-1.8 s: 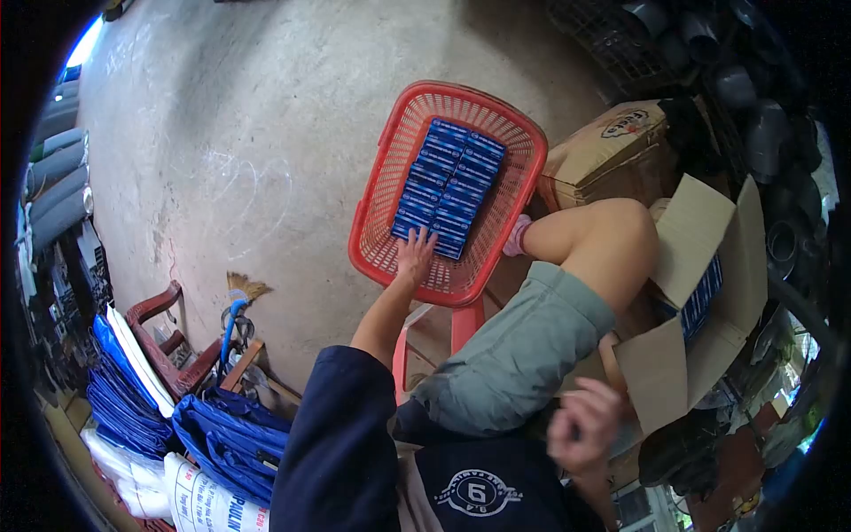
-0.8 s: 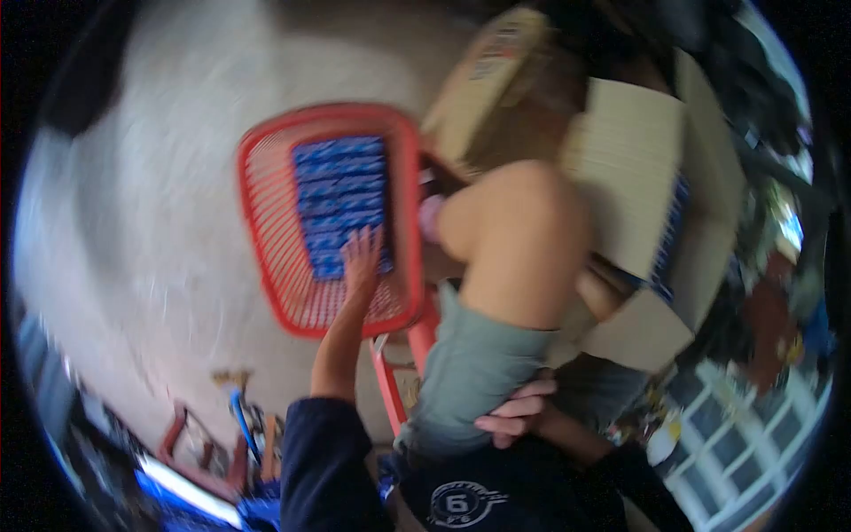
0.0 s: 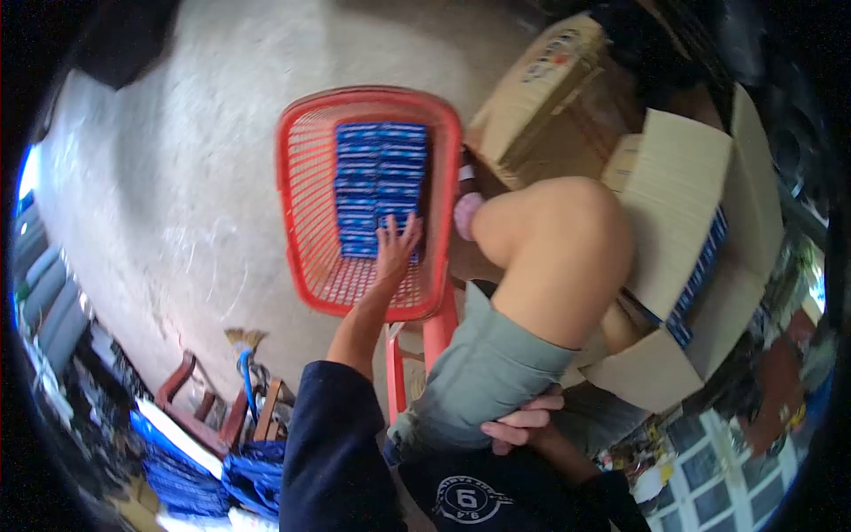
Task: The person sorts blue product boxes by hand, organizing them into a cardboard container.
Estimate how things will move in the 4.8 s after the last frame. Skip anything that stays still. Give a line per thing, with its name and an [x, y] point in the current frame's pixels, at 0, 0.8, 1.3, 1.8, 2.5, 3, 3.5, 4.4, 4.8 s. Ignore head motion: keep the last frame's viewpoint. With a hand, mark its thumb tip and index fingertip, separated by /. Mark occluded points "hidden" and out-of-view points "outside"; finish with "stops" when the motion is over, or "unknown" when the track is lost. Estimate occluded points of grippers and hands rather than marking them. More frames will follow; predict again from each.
blue product box: [398, 223] [398, 223] [398, 223] [397, 221] [531, 498] [658, 484] [729, 303] [742, 356] [742, 356]
blue product box: [397, 242] [397, 242] [397, 242] [398, 238] [436, 456] [563, 498] [543, 379] [652, 458] [724, 406]
blue product box: [396, 257] [396, 257] [396, 257] [398, 259] [373, 451] [535, 507] [507, 372] [619, 460] [595, 458]
left hand: [405, 247]/[418, 221] [404, 251]/[415, 235] [405, 256]/[419, 233] [394, 253]/[393, 231] [372, 443]/[442, 401] [540, 524]/[593, 485] [513, 375]/[590, 343] [641, 485]/[662, 425] [605, 491]/[651, 441]
right hand: [485, 445]/[478, 435] [488, 441]/[482, 432] [483, 438]/[479, 432] [488, 453]/[479, 442] outside/[622, 482] [658, 485]/[652, 441] [711, 304]/[733, 283] [656, 496]/[672, 449] [718, 437]/[737, 388]

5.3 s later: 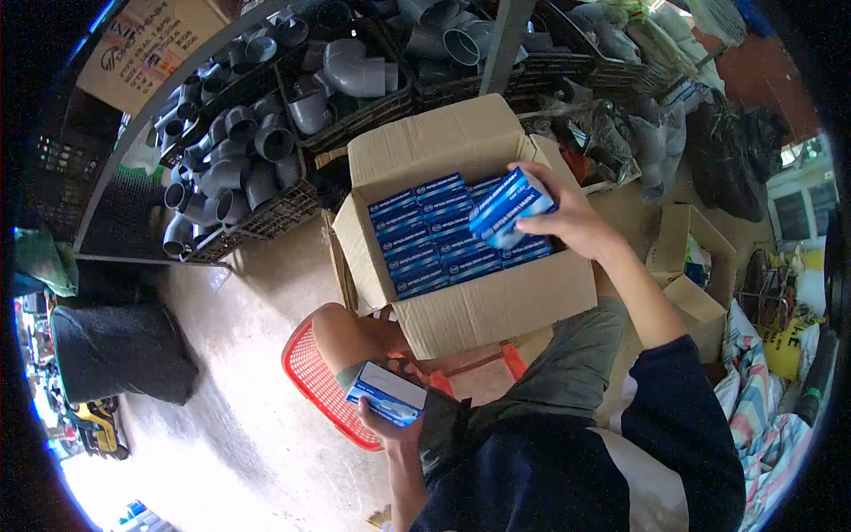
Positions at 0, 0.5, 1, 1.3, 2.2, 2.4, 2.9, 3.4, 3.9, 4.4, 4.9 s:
blue product box: [387, 395] [384, 389] [484, 349] [498, 364] [492, 193] [489, 198] hidden hidden hidden hidden hidden
left hand: [357, 398]/[380, 366] [351, 393]/[380, 363] [496, 366]/[465, 327] [518, 377]/[484, 324] [396, 383]/[392, 369] [354, 400]/[354, 393] [387, 403]/[373, 402] [377, 362]/[359, 342] [385, 362]/[370, 383] [372, 343]/[367, 368] [363, 338]/[359, 361]
right hand: [520, 228]/[513, 168] [502, 219]/[502, 205] [507, 362]/[474, 322] [524, 358]/[504, 335] [485, 171]/[481, 178] [497, 162]/[491, 159] [311, 408]/[297, 405] [305, 373]/[303, 368] stops

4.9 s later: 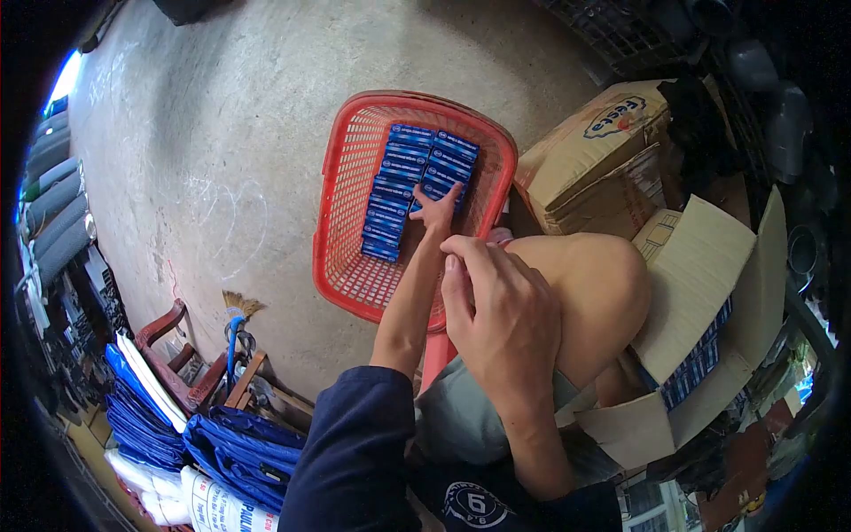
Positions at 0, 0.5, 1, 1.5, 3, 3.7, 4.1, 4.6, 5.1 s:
blue product box: [439, 192] [442, 196] [415, 240] outside [741, 371] [735, 375] [732, 379] stops
blue product box: [433, 205] [438, 209] [401, 248] outside [539, 482] [545, 478] [551, 461] [561, 468] [689, 472]
left hand: [455, 183]/[415, 187] [455, 192]/[418, 193] [398, 254]/[396, 223] outside/[546, 527] [539, 518]/[585, 408] [553, 504]/[593, 413] [557, 479]/[585, 415] [568, 487]/[599, 421] [697, 484]/[717, 445]
right hand: [457, 264]/[459, 247] [454, 271]/[459, 255] [457, 294]/[462, 270] outside/[625, 526] [750, 367]/[738, 353] [737, 356]/[732, 343] [727, 362]/[723, 351] [704, 352]/[691, 329] [669, 477]/[680, 476]

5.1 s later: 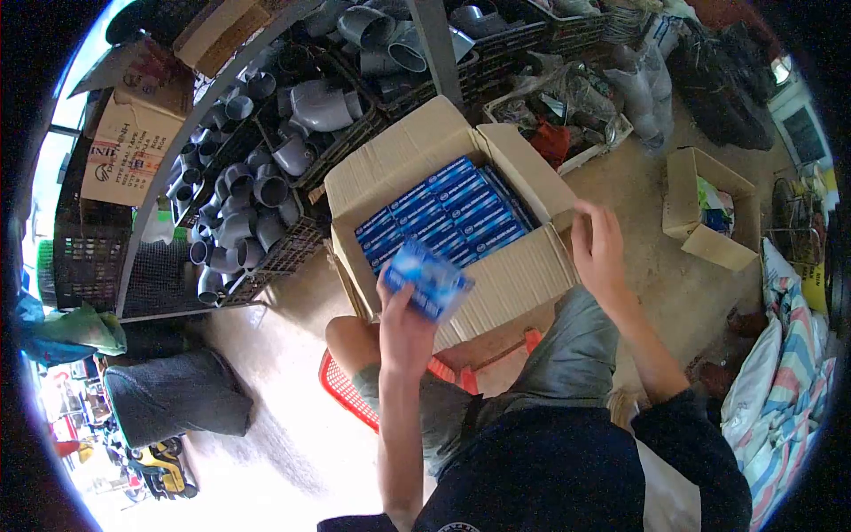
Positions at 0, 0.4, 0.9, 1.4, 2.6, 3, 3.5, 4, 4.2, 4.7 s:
blue product box: [425, 279] [499, 204] [515, 200] [500, 204] hidden hidden hidden hidden hidden hidden
blue product box: [414, 398] [414, 398] [414, 398] [414, 398] [414, 398] [409, 395] [408, 394] [344, 420] [296, 411] [486, 169]
blue product box: hidden hidden hidden hidden [414, 404] [414, 400] [413, 398] [363, 424] [334, 429] [336, 311]
left hand: [406, 283]/[397, 258] [503, 187]/[477, 186] [523, 192]/[509, 176] [514, 206]/[506, 183] [426, 394]/[394, 404] [424, 389]/[395, 402] [422, 389]/[395, 401] [367, 413]/[330, 428] [349, 422]/[295, 432] [311, 337]/[306, 303]
right hand: [576, 225]/[581, 204] [589, 244]/[594, 224] [591, 238]/[596, 223] [585, 243]/[592, 226] [334, 391]/[335, 385] [335, 390]/[336, 383] [330, 388]/[333, 381] [348, 428]/[339, 409] [301, 429]/[284, 396] [470, 164]/[482, 137]

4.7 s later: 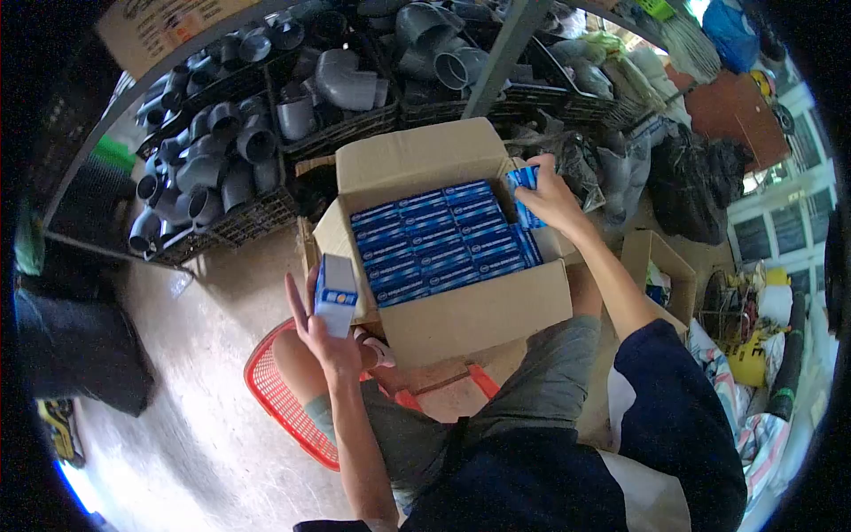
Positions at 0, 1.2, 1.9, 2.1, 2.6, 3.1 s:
blue product box: [527, 197] [506, 202] stops
blue product box: [335, 295] [320, 280] [422, 270] [419, 278] [416, 281] [415, 225]
left hand: [312, 319]/[291, 278] [292, 295]/[287, 264] [437, 245]/[401, 256] [440, 256]/[395, 267] [409, 290]/[409, 268] [397, 232]/[417, 209]
right hand: [517, 187]/[531, 168] [506, 213]/[502, 199] [572, 275]/[573, 264] [574, 273]/[575, 263] [580, 272]/[578, 261] [570, 271]/[569, 263]

